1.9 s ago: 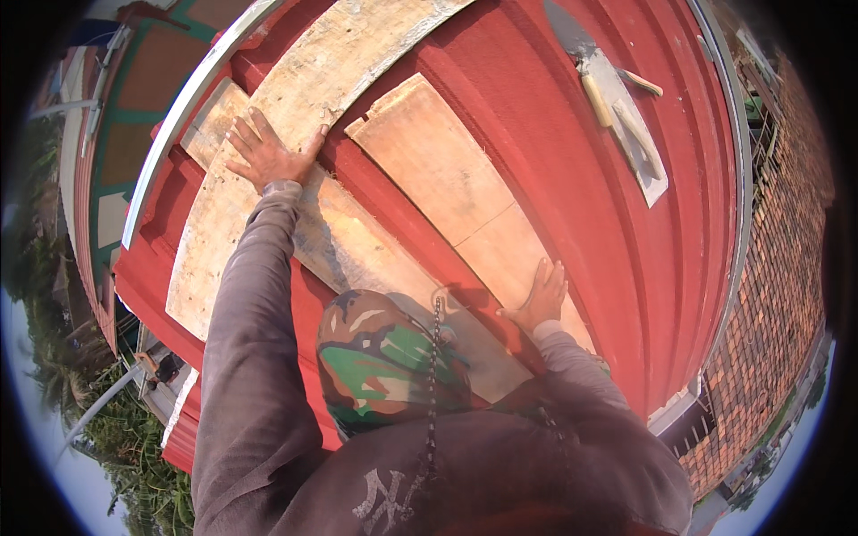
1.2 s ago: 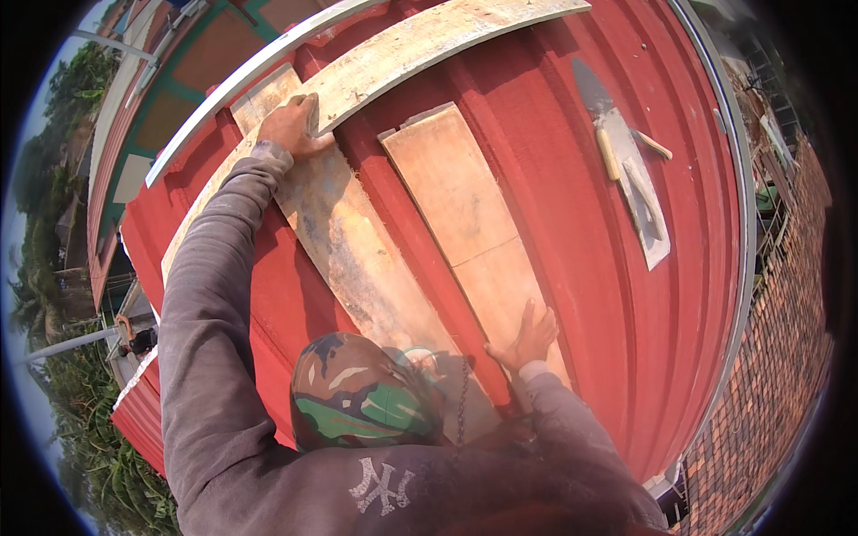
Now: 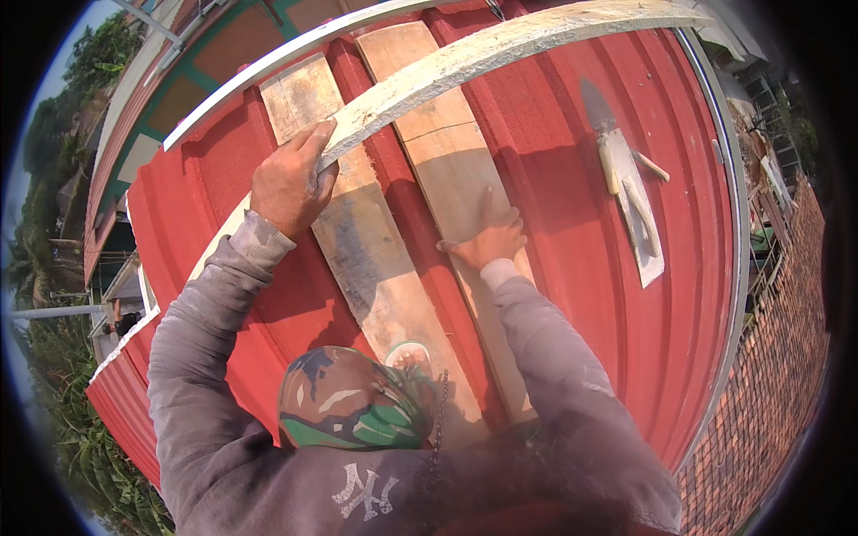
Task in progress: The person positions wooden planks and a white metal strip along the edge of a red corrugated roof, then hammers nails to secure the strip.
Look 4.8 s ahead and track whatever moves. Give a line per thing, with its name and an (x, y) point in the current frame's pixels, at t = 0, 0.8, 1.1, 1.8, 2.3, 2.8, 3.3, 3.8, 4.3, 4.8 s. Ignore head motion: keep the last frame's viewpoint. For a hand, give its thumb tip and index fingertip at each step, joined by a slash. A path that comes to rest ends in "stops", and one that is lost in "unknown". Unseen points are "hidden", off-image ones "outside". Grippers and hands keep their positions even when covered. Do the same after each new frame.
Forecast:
long pale wooden plank: (375, 107) (384, 103) (378, 81) (400, 105) (371, 113) (336, 115) (369, 101) (385, 95) (396, 73) (418, 60)
short tan wooden board: (463, 201) (460, 192) (428, 126) stops
left hand: (331, 164)/(332, 122) (336, 156)/(345, 108) (354, 116)/(365, 81) (367, 142)/(385, 99) (385, 132)/(398, 92) (372, 131)/(384, 82) (362, 139)/(380, 88) (356, 138)/(375, 87) (347, 117)/(368, 77) (326, 99)/(356, 73)
right hand: (445, 249)/(493, 189) (434, 233)/(487, 174) (435, 200)/(484, 154) (439, 207)/(483, 161) (455, 201)/(495, 161) (453, 156)/(470, 149) (448, 157)/(469, 155) (512, 105)/(517, 82) (493, 62)/(478, 46) (476, 57)/(472, 50)

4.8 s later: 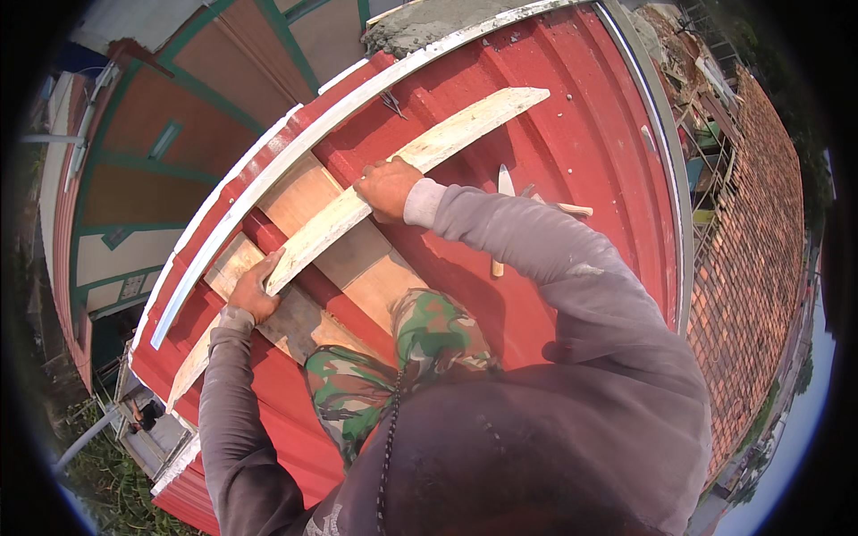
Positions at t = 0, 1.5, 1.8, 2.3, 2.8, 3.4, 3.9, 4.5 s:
long pale wooden plank: (328, 225) (204, 168) (208, 175) (207, 173) (194, 185) (192, 197) (201, 188) (217, 171)
left hand: (272, 294)/(280, 251) (168, 227)/(168, 211) (172, 225)/(169, 211) (174, 219)/(173, 205) (174, 218)/(172, 208) (178, 217)/(178, 203) (182, 217)/(182, 204) (206, 191)/(195, 193)
right hand: (381, 205)/(374, 192) (229, 134)/(230, 118) (232, 139)/(232, 124) (234, 135)/(236, 121) (234, 131)/(240, 118) (245, 126)/(248, 111) (242, 135)/(247, 121) (241, 143)/(246, 127)

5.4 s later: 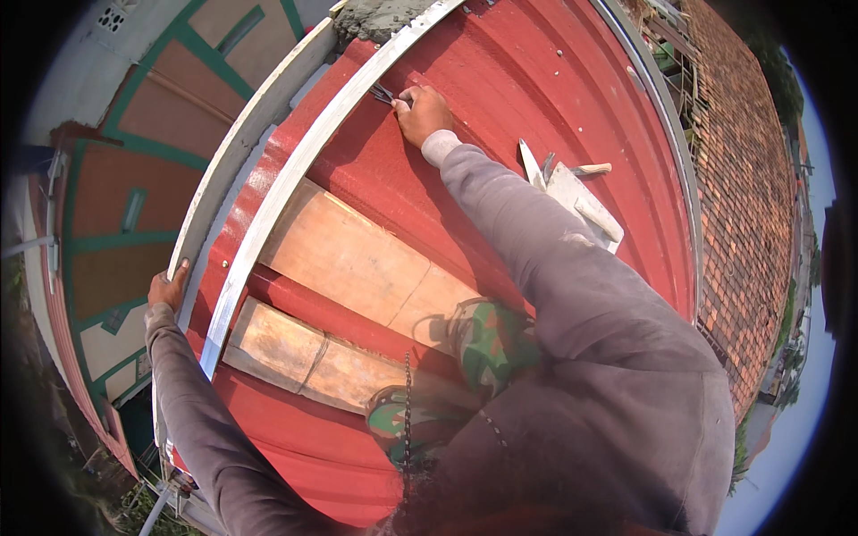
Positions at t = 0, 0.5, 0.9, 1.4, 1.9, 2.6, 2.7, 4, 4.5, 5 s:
long pale wooden plank: (198, 214) (203, 201) (198, 210) (201, 211) (196, 213) (198, 210) (195, 221) (195, 246) (190, 257) (193, 258)
claw hammer: (582, 170) (582, 170) (582, 170) (582, 170) (582, 170) (576, 167) (571, 164) (130, 212) (145, 243) (169, 234)
steel nail: hidden hidden hidden hidden (395, 115) (578, 151) (579, 149) hidden hidden hidden
left hand: (185, 262)/(175, 268) (179, 267)/(171, 269) (182, 264)/(174, 268) (185, 263)/(177, 267) (181, 266)/(172, 270) (183, 265)/(177, 274) (185, 260)/(177, 269) (197, 250)/(180, 265) (199, 254)/(181, 269) (185, 239)/(181, 255)
right hand: (397, 103)/(405, 101) (397, 111)/(403, 111) (403, 112)/(408, 106) (410, 116)/(415, 113) (416, 129)/(414, 121) (587, 173)/(575, 163) (587, 173)/(577, 165) (178, 182)/(185, 166) (175, 219)/(180, 205) (196, 216)/(202, 205)

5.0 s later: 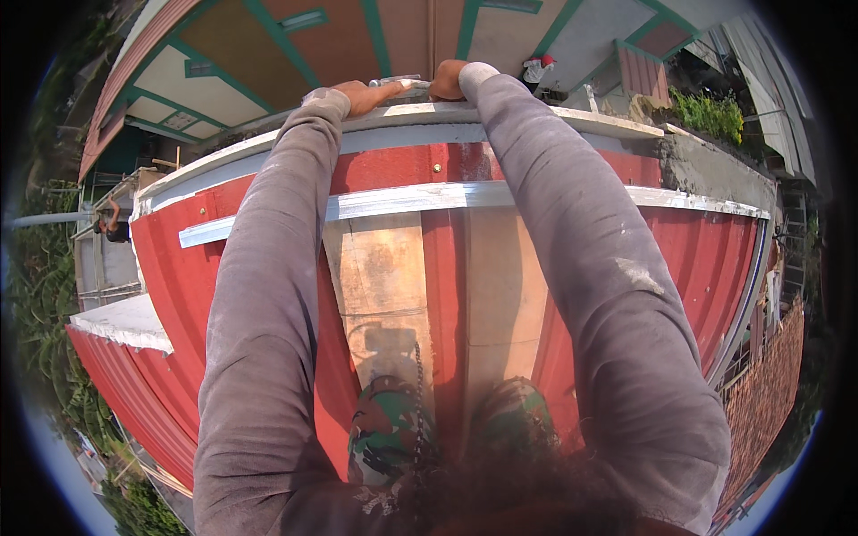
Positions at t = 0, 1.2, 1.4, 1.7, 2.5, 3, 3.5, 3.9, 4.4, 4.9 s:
long pale wooden plank: (386, 117) (405, 116) (401, 117) stops
claw hammer: (418, 83) (416, 65) (413, 68) (416, 73) (488, 81) (483, 93) (480, 90) (473, 49) (455, 56) (454, 26)
steel nail: hidden (426, 92) (424, 96) (424, 94) (413, 107) (410, 103) (407, 112) (409, 97) stops
left hand: (411, 101)/(372, 100) (415, 99)/(420, 97) (422, 101)/(418, 99) (424, 96)/(419, 101) (413, 91)/(411, 106) stops
right hand: (432, 98)/(440, 96) (434, 90)/(432, 97) (433, 93)/(428, 99) (431, 96)/(428, 102) (495, 104)/(484, 92) (507, 122)/(498, 113) (507, 124)/(488, 115) (489, 75)/(473, 63) (469, 61)/(457, 51) (456, 44)/(453, 40)

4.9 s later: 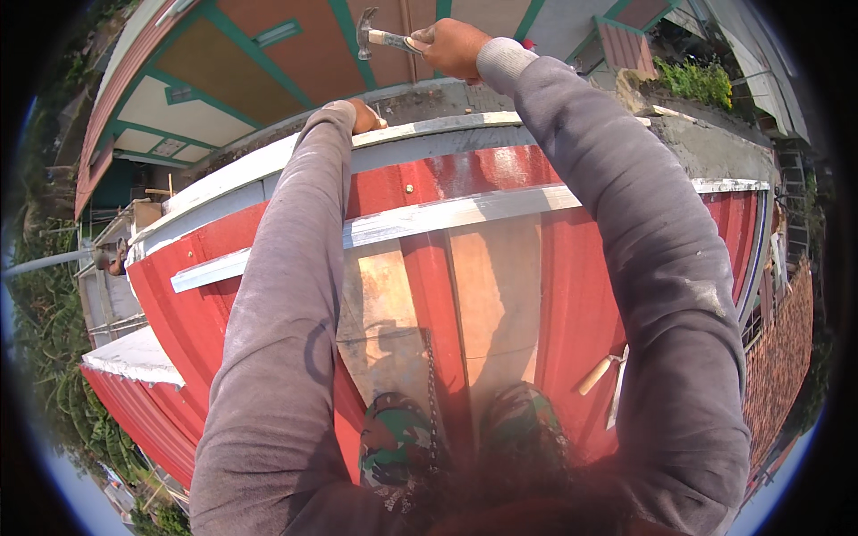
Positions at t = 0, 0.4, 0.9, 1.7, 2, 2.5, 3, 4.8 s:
long pale wooden plank: (374, 137) (379, 136) (381, 137) (386, 144) (379, 146) (371, 142) (370, 147) (392, 130)
claw hammer: (399, 42) (416, 67) (512, 257) (438, 317) (441, 317) (436, 321) (440, 320) (437, 313)
left hand: (384, 127)/(382, 125) (391, 126)/(382, 123) (389, 126)/(383, 124) (385, 140)/(381, 139) (370, 142)/(371, 143) (387, 140)/(384, 142) (391, 137)/(380, 136) (354, 135)/(353, 134)
right hand: (415, 53)/(412, 48) (439, 79)/(439, 67) (499, 287)/(507, 285) (470, 307)/(476, 281) (468, 309)/(472, 281) (472, 310)/(473, 282) (473, 306)/(477, 281) (467, 303)/(469, 279)

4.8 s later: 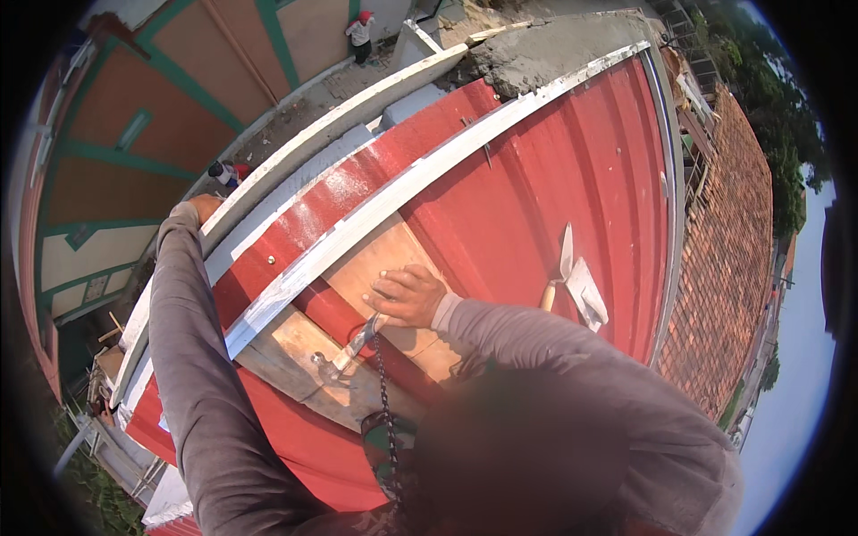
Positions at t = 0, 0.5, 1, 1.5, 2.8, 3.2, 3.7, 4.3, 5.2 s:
long pale wooden plank: (252, 190) (252, 191) (247, 189) (248, 187) (267, 178) (241, 207) (240, 207) (220, 198) (288, 394)
claw hammer: (359, 340) (358, 341) (366, 321) (357, 75) (347, 73) (354, 71) (359, 70) (387, 35) (580, 199)
steel nail: hidden hidden hidden hidden (237, 161) (204, 197) (224, 213) (205, 193) (273, 423)
left hand: (223, 216)/(223, 213) (226, 217)/(227, 213) (234, 209)/(230, 204) (231, 206)/(227, 202) (252, 163)/(244, 167) (217, 198)/(221, 200) (233, 227)/(218, 218) (210, 215)/(191, 212) (276, 422)/(248, 423)
right hand: (381, 317)/(369, 298) (384, 317)/(368, 299) (402, 299)/(402, 283) (404, 93)/(387, 75) (396, 98)/(389, 80) (398, 95)/(393, 75) (400, 96)/(394, 77) (416, 72)/(413, 56) (572, 224)/(570, 195)

